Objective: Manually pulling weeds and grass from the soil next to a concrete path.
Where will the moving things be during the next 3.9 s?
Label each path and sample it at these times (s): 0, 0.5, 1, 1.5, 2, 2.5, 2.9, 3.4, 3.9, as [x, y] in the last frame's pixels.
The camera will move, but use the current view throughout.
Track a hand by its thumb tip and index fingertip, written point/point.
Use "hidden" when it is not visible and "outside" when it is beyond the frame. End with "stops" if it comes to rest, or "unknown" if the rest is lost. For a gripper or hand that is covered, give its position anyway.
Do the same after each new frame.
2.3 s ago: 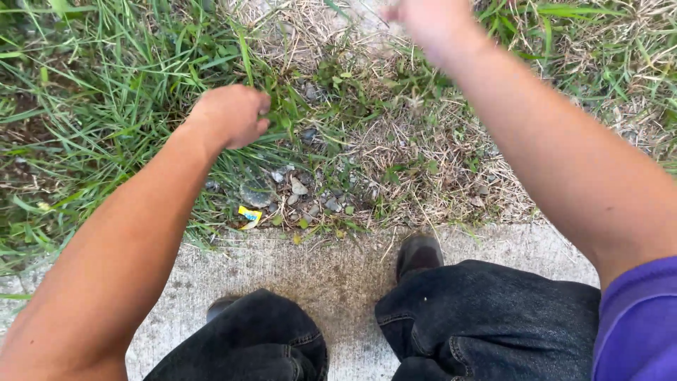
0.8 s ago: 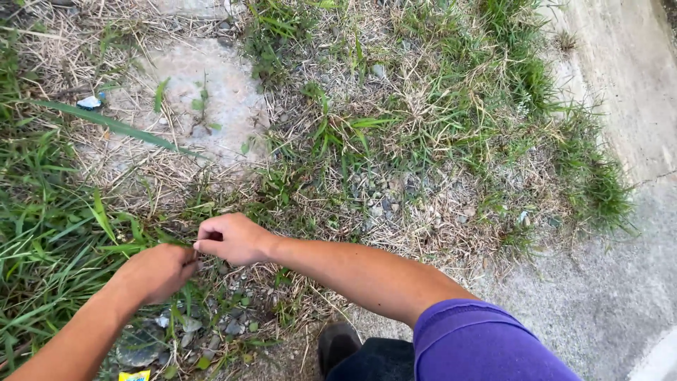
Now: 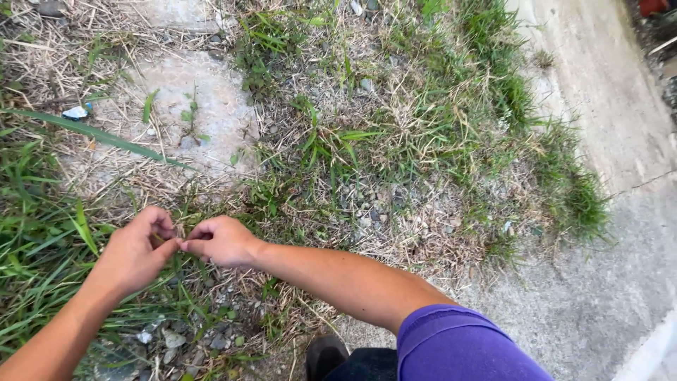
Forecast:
small tuft of thin grass: [180, 239] [182, 228] [106, 84] [115, 71] stops
left hand: [178, 243]/[173, 238] [165, 245]/[162, 241] [58, 138]/[27, 129] [128, 310]/[133, 295] [86, 303]/[104, 307] [90, 315]/[114, 314] [72, 308]/[93, 308] [67, 326]/[65, 344] [62, 335]/[69, 339]
right hand: [182, 248]/[184, 251] [194, 246]/[199, 249] [253, 235]/[226, 229] [206, 278]/[203, 274] [241, 305]/[249, 308] [254, 294]/[257, 294] [267, 296]/[264, 286] [260, 294]/[259, 290] [240, 295]/[251, 298]

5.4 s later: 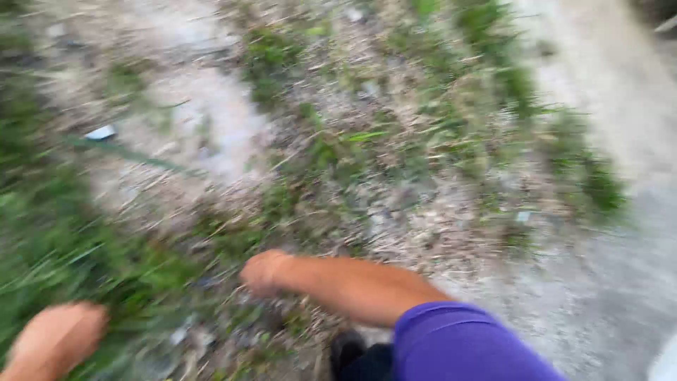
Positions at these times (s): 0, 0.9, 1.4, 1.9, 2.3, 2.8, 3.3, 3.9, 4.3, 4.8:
broad-leaved grass sprig: hidden [187, 256] [192, 249] [178, 196] [182, 209] stops
left hand: [99, 321]/[92, 331] [174, 273]/[167, 255] [176, 256]/[173, 268] [181, 262]/[169, 253] [177, 270]/[179, 262] [167, 274]/[170, 268] [148, 277]/[149, 282] [163, 269]/[160, 275] [180, 258]/[177, 263] [182, 249]/[179, 254]
right hand: [258, 283]/[267, 282] [243, 273]/[249, 269] [236, 282]/[238, 279] [228, 320]/[226, 313] [225, 325]/[247, 295] [243, 318]/[223, 299] [218, 311]/[228, 315] [247, 264]/[263, 270] [307, 271]/[308, 281] [304, 276]/[303, 285]

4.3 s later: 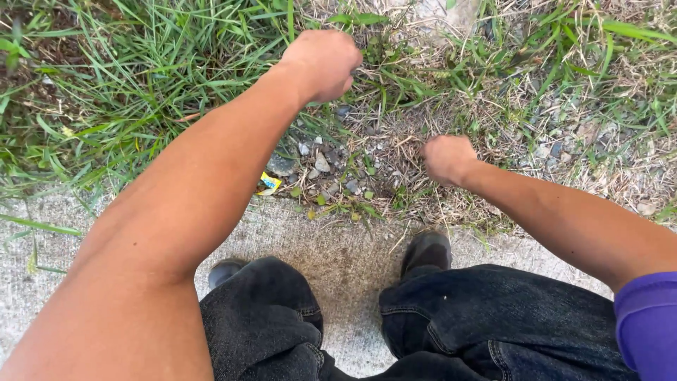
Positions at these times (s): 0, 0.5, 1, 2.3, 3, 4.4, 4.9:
long curved dry stem: hidden hidden hidden hidden hidden [365, 72] [381, 77]
thin green weed stalk: hidden hidden hidden [562, 11] outside hidden hidden
left hand: [345, 74]/[338, 78] [349, 65]/[341, 69] [347, 65]/[333, 70] [327, 93]/[321, 90] [313, 99]/[308, 95] [300, 136]/[309, 98] [307, 124]/[299, 117]
right hand: [443, 159]/[435, 169] [437, 162]/[430, 170] [389, 255]/[393, 262] [543, 24]/[556, 27] [463, 29]/[463, 41] [352, 136]/[338, 106] [322, 90]/[323, 48]

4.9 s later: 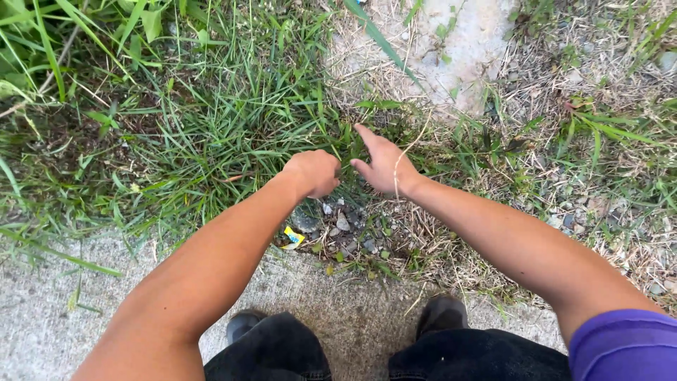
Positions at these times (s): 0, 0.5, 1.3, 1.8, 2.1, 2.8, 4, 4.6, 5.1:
long curved dry stem: [404, 153] [399, 151] [398, 149] [396, 148] [396, 148] hidden [392, 153] [382, 156] [382, 156]
long-bladed green grass clump: [592, 124] [592, 124] [592, 124] [592, 124] [592, 124] [592, 124] [592, 124] [592, 124] [576, 115]
small green grass sprig: [347, 143] [342, 147] [459, 7] hidden hidden hidden hidden hidden hidden
left hand: [337, 188]/[330, 182] [302, 179]/[303, 162] [299, 174]/[307, 163] [309, 170]/[307, 169] [314, 181]/[312, 173] [296, 137]/[294, 127] [344, 198]/[337, 203] [341, 205]/[342, 202] [388, 175]/[382, 179]
right hand: [353, 163]/[356, 129] [354, 158]/[350, 160] [428, 32]/[448, 2] [396, 227]/[366, 219] [380, 226]/[374, 225] [408, 100]/[399, 104] [389, 200]/[390, 216] [535, 193]/[540, 196] [555, 119]/[563, 125]

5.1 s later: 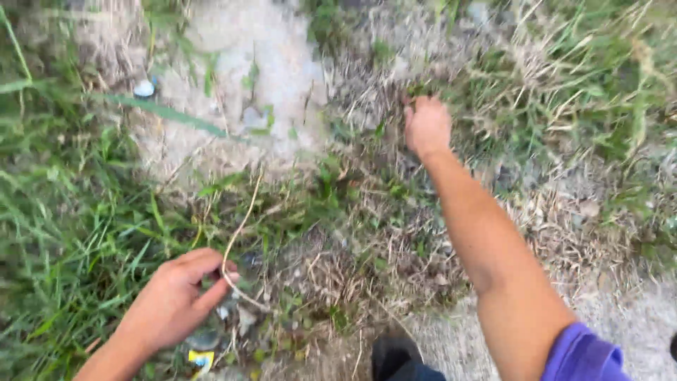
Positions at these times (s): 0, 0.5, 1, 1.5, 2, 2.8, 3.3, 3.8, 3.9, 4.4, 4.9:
long-bladed green grass clump: [423, 93] [415, 101] [438, 77] [315, 154] [149, 145] hidden hidden hidden hidden hidden hidden
dark leafy weed: hidden hidden hidden [343, 188] [343, 188] [343, 188] [339, 164] [318, 163] [302, 179] [307, 162] [311, 174]
left hand: [235, 274]/[233, 279] [366, 124]/[379, 92] [429, 93]/[424, 105] [303, 140]/[302, 153] [138, 133]/[139, 136] [93, 204]/[89, 187] [92, 237]/[93, 226] [107, 243]/[110, 233] [114, 243]/[118, 232] [129, 247]/[134, 237] [160, 257]/[162, 253]
right hand: [407, 106]/[417, 107] [399, 110]/[390, 125] [443, 101]/[430, 124] [342, 175]/[340, 185] [453, 170]/[454, 185] [361, 193]/[361, 194] [340, 183]/[335, 181] [332, 185]/[326, 186] [326, 192]/[317, 190] [323, 184]/[318, 188] [322, 186]/[324, 175]

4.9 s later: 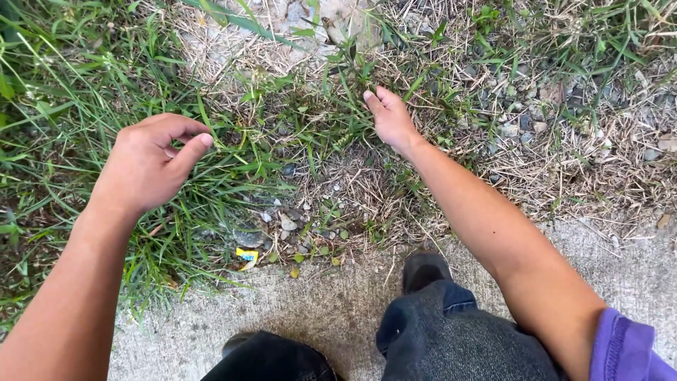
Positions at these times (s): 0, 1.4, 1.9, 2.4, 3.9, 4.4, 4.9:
dark leafy weed: [357, 69] [390, 51] [398, 54] [386, 48] [128, 128] hidden hidden
left hand: [208, 138]/[209, 138] [366, 100]/[369, 90] [381, 91]/[375, 87] [382, 93]/[376, 97] [144, 141]/[145, 145] [60, 58]/[80, 76] [127, 101]/[137, 105]
right hand: [363, 96]/[365, 86] [381, 87]/[376, 99] [381, 98]/[371, 99] [378, 103]/[368, 112] [336, 21]/[369, 41] [298, 113]/[295, 96] [287, 105]/[287, 116]

